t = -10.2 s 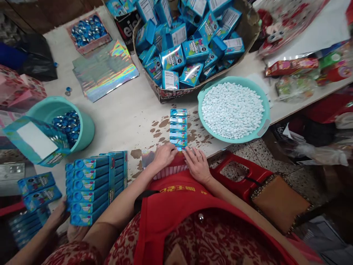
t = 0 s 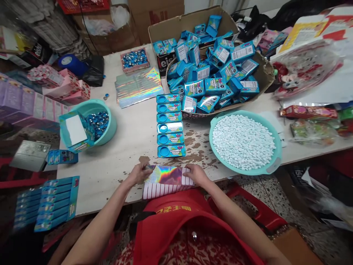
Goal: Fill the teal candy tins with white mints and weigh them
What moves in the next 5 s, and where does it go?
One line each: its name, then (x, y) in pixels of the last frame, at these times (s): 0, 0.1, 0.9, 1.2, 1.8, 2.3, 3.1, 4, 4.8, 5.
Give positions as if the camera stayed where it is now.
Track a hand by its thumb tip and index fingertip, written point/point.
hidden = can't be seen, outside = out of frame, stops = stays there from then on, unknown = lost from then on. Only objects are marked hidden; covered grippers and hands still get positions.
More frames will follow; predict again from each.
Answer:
holographic sticker sheet: (167, 180) (164, 182) (153, 189) (147, 186) stops
holographic sticker strip: hidden hidden hidden hidden hidden (161, 182) (164, 154) stops
left hand: (152, 171)/(149, 171) (145, 174)/(141, 176) (165, 171)/(164, 171) (166, 168)/(165, 171) (165, 166)/(166, 170) (162, 181)/(164, 184) (156, 149)/(156, 148) (161, 168)/(161, 171) (158, 167)/(161, 168) (155, 184)/(160, 181)
right hand: (184, 173)/(183, 172) (178, 173)/(177, 171) (175, 175)/(174, 170) (171, 174)/(170, 166) (169, 177)/(170, 177) (167, 180)/(169, 180) (174, 149)/(186, 144) (167, 175)/(164, 166) (165, 179)/(167, 182) (162, 186)/(164, 189)

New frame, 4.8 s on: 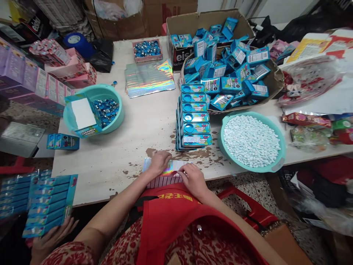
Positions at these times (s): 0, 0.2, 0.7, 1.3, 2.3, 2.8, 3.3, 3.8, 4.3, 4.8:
holographic sticker strip: hidden (181, 173) (188, 127) (192, 127) stops
left hand: (170, 158)/(172, 159) (177, 171)/(180, 169) (182, 123)/(183, 122) (178, 149)/(174, 134) (167, 158)/(169, 156) (177, 125)/(179, 124) (182, 120)/(179, 113) (164, 164)/(164, 162) (164, 165)/(164, 162) (161, 158)/(164, 157)
right hand: (179, 170)/(180, 172) (186, 172)/(187, 176) (199, 125)/(199, 128) (208, 123)/(212, 121) (174, 168)/(175, 171) (197, 125)/(196, 126) unknown

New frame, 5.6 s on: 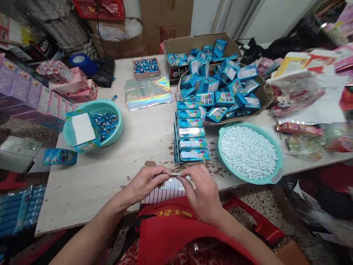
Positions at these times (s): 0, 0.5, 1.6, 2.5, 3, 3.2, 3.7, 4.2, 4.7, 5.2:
holographic sticker strip: (174, 175) (184, 121) (187, 123) (187, 123) (187, 123) (187, 123) (187, 123) (187, 123) (187, 123) hidden
holographic sticker strip: hidden hidden hidden (169, 179) (183, 113) (184, 113) (188, 114) (188, 114) (188, 114) hidden
holographic sticker strip: hidden hidden hidden hidden hidden hidden hidden hidden (157, 174) (168, 157)
left hand: (168, 175)/(170, 180) (178, 121)/(178, 119) (154, 177)/(154, 179) (167, 180)/(164, 190) (178, 112)/(178, 109) (176, 121)/(175, 118) (162, 154)/(159, 154) (156, 175)/(153, 177) (155, 173)/(154, 174) (165, 158)/(168, 158)
right hand: (182, 176)/(181, 179) (191, 120)/(197, 118) (165, 179)/(162, 174) (174, 179)/(175, 182) (188, 111)/(191, 111) unknown

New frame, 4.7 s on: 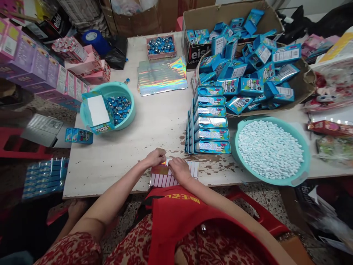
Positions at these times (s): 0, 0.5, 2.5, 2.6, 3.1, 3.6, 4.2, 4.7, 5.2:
stack of blue candy display cards: (211, 121) (211, 121) (128, 151) stops
holographic sticker sheet: (171, 174) (171, 174) (171, 174) (171, 174) (172, 177) (180, 177) (184, 177) stops
holographic sticker strip: (167, 161) (185, 145) hidden hidden hidden hidden hidden hidden hidden
holographic sticker strip: hidden hidden hidden hidden hidden hidden (169, 168) (181, 169) (198, 147)
left hand: (165, 159)/(164, 161) (182, 146)/(184, 146) (126, 146)/(121, 141) (131, 145)/(123, 137) (160, 165)/(161, 160) (168, 166)/(167, 169) (168, 164)/(168, 166) (180, 168)/(179, 173) (193, 146)/(192, 144)
right hand: (169, 166)/(169, 167) (196, 150)/(193, 153) (138, 157)/(138, 147) (156, 165)/(154, 156) (182, 172)/(185, 163) (192, 171)/(191, 167) (172, 171)/(170, 168) (185, 166)/(185, 169) (205, 146)/(205, 148)

